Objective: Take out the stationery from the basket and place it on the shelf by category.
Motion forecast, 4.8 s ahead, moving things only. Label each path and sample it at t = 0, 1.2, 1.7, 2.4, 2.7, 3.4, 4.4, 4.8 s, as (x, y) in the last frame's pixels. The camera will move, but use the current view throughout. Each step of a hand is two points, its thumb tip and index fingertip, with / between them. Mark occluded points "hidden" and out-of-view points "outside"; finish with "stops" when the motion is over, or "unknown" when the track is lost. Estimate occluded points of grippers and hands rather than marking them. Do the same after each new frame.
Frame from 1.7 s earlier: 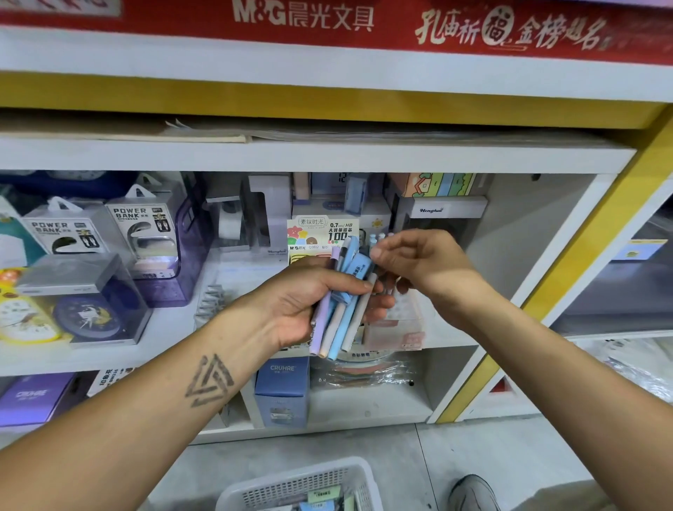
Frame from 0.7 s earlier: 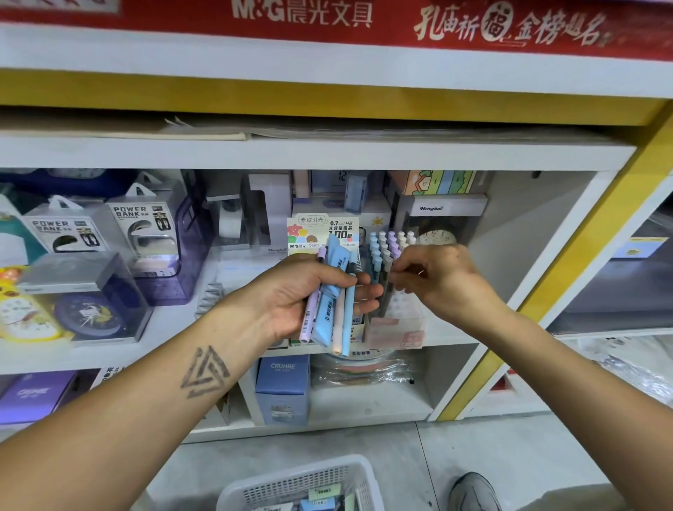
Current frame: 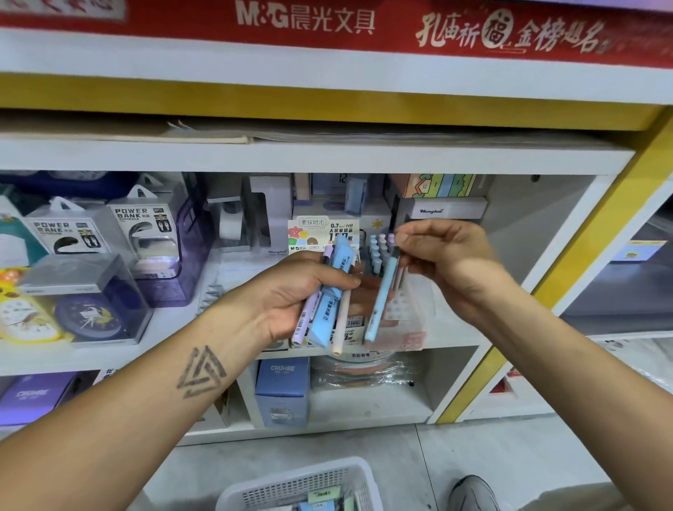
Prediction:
purple mechanical pencil: (311, 300) (309, 302) (311, 302) (316, 303) (317, 300) (302, 303) (167, 279) (156, 289)
pale pink mechanical pencil: (343, 311) (333, 318) (369, 287) (404, 271) (404, 277) hidden hidden hidden
blue pencil lead case: (343, 258) (347, 262) (350, 263) (353, 264) (363, 269) (352, 271) (258, 264) (256, 281)
blue pencil lead case: hidden hidden hidden hidden (354, 255) (336, 253) (189, 238) (176, 250)
blue pencil lead case: (325, 316) (316, 324) (324, 323) (325, 326) (328, 323) (311, 320) (172, 311) (155, 325)
left hand: (359, 294)/(372, 284) (361, 290)/(370, 276) (366, 291)/(385, 288) (366, 280)/(366, 280) (361, 279)/(374, 280) (346, 264)/(359, 271) (203, 245)/(202, 254) (190, 256)/(188, 264)
right hand: (402, 241)/(400, 234) (385, 276)/(379, 274) (398, 242)/(395, 246) (421, 243)/(416, 245) (418, 253)/(415, 257) (365, 250)/(367, 247) (266, 250)/(266, 242) (256, 272)/(257, 269)

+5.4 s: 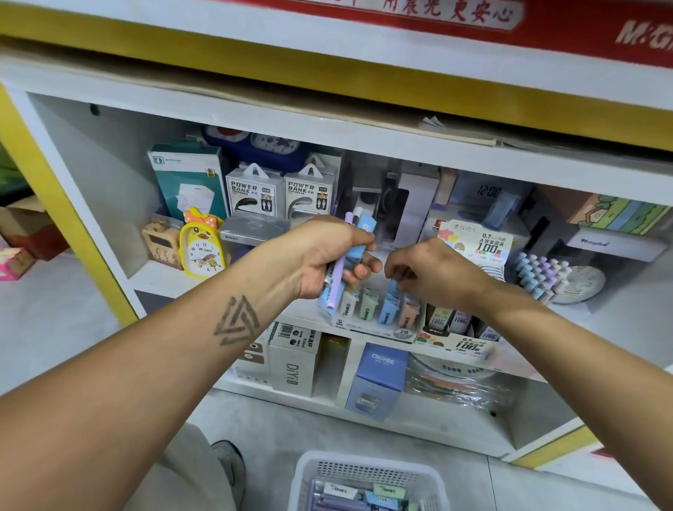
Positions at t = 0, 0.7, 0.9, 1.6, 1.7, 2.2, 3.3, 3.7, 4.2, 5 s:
purple mechanical pencil: (340, 266) (349, 267) (348, 271) (337, 261) (336, 262) (338, 262) (332, 245) (332, 263) (339, 268) (342, 273)
blue pencil lead case: (362, 235) (388, 247) (401, 246) (406, 260) (399, 267) (393, 281) hidden hidden hidden hidden
blue pencil lead case: (329, 297) (349, 297) (347, 299) (338, 292) (338, 293) (338, 294) (370, 255) (405, 252) (395, 278) hidden
gray mechanical pencil: hidden hidden hidden hidden hidden hidden hidden (341, 238) (351, 244) (367, 256)
left hand: (370, 242)/(371, 249) (395, 251)/(405, 263) (390, 256)/(401, 269) (368, 241)/(381, 257) (369, 241)/(381, 256) (368, 241)/(380, 256) (348, 212)/(363, 214) (359, 240)/(368, 240) (364, 249)/(372, 251) (382, 259)/(397, 255)
right hand: (403, 284)/(390, 279) (400, 242)/(398, 236) (416, 238)/(417, 228) (406, 258)/(398, 256) (401, 265)/(394, 260) (394, 275)/(389, 269) (372, 284)/(368, 250) (419, 247)/(407, 234) (401, 268)/(392, 265) (402, 241)/(391, 233)

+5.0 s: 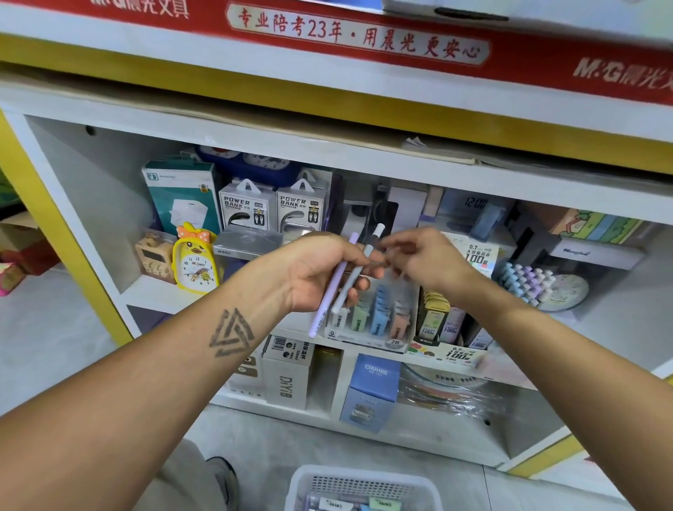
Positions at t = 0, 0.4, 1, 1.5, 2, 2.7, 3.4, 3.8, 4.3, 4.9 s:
purple mechanical pencil: (333, 286) (412, 303) (469, 317) (480, 312) (477, 310) (482, 315) (553, 305) (535, 313) (522, 319) (525, 315)
gray mechanical pencil: (357, 269) (457, 291) (565, 310) (571, 310) (553, 309) (547, 307) hidden hidden hidden hidden
left hand: (372, 272)/(387, 267) (467, 280)/(480, 285) (505, 289)/(518, 301) (512, 293)/(528, 297) (515, 297)/(524, 297) (519, 300)/(522, 294) (513, 295)/(526, 281) (510, 321)/(538, 287) (505, 320)/(537, 288) (361, 481)/(349, 472)
right hand: (392, 253)/(382, 246) (500, 246)/(496, 238) (579, 287)/(585, 278) (590, 289)/(601, 288) (571, 291)/(576, 293) (572, 292)/(561, 277) (587, 277)/(585, 266) (561, 300)/(565, 295) (562, 300)/(546, 287) outside

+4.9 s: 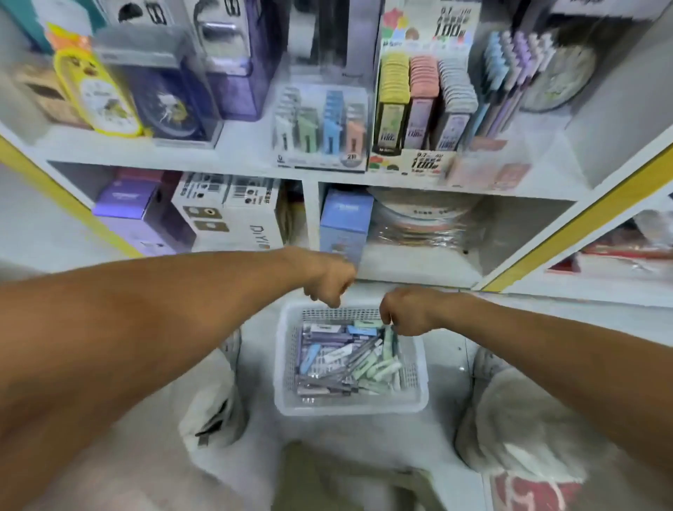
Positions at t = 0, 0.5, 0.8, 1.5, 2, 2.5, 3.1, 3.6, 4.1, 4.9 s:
bunch of pencils and lead cases: (352, 358) (352, 358) (352, 358) (358, 347) (367, 341) (361, 340) (340, 344) (349, 286) (395, 144) (272, 4)
white pencil lead case: hidden hidden hidden hidden hidden hidden (370, 355) (393, 322) (461, 177) (372, 76)
green pencil lead case: hidden hidden hidden hidden hidden hidden hidden (360, 296) (414, 168) (304, 28)
left hand: (332, 299)/(320, 294) (310, 358)/(322, 330) (320, 350)/(328, 326) (338, 357)/(337, 340) (363, 373)/(359, 348) (358, 370)/(361, 353) (340, 370)/(349, 358) (345, 312)/(359, 304) (396, 175)/(416, 159) (299, 53)/(304, 46)
right hand: (397, 323)/(387, 319) (394, 359)/(393, 342) (382, 366)/(383, 350) (368, 369)/(378, 354) (368, 370)/(366, 356) (363, 372)/(366, 353) (381, 364)/(377, 358) (401, 307)/(398, 303) (488, 152)/(485, 142) (395, 71)/(389, 48)

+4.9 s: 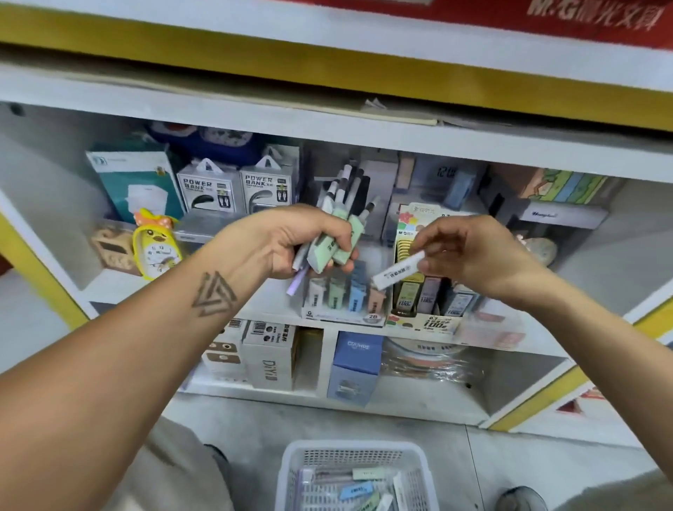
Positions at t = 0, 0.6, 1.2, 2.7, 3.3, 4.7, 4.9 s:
bunch of pencils and lead cases: (332, 232) (299, 224) (304, 230) (451, 269) (447, 282) stops
white pencil lead case: (399, 271) (358, 250) (375, 268) hidden hidden hidden hidden
gray mechanical pencil: hidden hidden hidden (538, 269) (524, 276) hidden hidden
gray mechanical pencil: hidden hidden hidden (486, 228) (482, 240) (506, 287) (502, 288)
green pencil lead case: (349, 238) (316, 232) (321, 238) (470, 277) (467, 290) stops
left hand: (344, 254)/(348, 249) (315, 248)/(319, 241) (317, 254)/(323, 246) (468, 296)/(476, 281) (468, 306)/(475, 289) (464, 302)/(472, 288) (463, 302)/(473, 288)
right hand: (417, 269)/(413, 254) (369, 238)/(366, 228) (378, 261)/(370, 256) (560, 239)/(564, 236) (533, 262)/(539, 257) (524, 276)/(521, 271) (520, 281)/(517, 277)

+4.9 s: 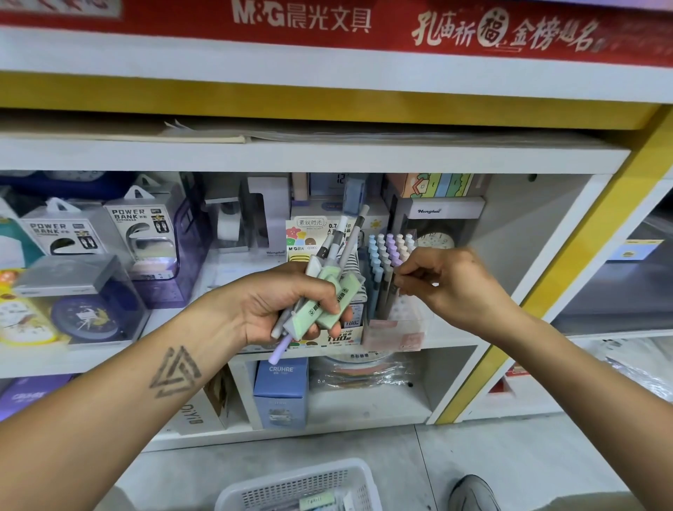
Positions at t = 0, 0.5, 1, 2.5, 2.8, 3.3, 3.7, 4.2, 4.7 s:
bunch of pencils and lead cases: (317, 294) (335, 307) (307, 296) (329, 308) (333, 305) (334, 308) (326, 301) (241, 273) (172, 257)
gray mechanical pencil: (351, 242) (373, 256) (402, 278) hidden hidden hidden hidden hidden hidden
gray mechanical pencil: hidden (354, 262) (326, 254) (425, 263) (415, 268) (411, 277) hidden hidden hidden
green pencil lead case: (341, 299) (356, 315) (333, 298) (359, 313) (364, 308) (367, 311) (360, 299) (337, 263) (280, 269)
left hand: (335, 317)/(350, 299) (349, 334)/(362, 325) (328, 313)/(337, 298) (348, 329)/(360, 320) (358, 322)/(364, 309) (363, 326)/(371, 312) (358, 310)/(368, 298) (286, 256)/(283, 264) (210, 236)/(204, 243)
right hand: (400, 282)/(397, 279) (405, 229)/(402, 221) (416, 249)/(418, 239) (453, 214)/(450, 214) (430, 247)/(432, 241) (423, 260)/(419, 261) (373, 262)/(375, 272) (352, 248)/(350, 238) (297, 256)/(295, 247)

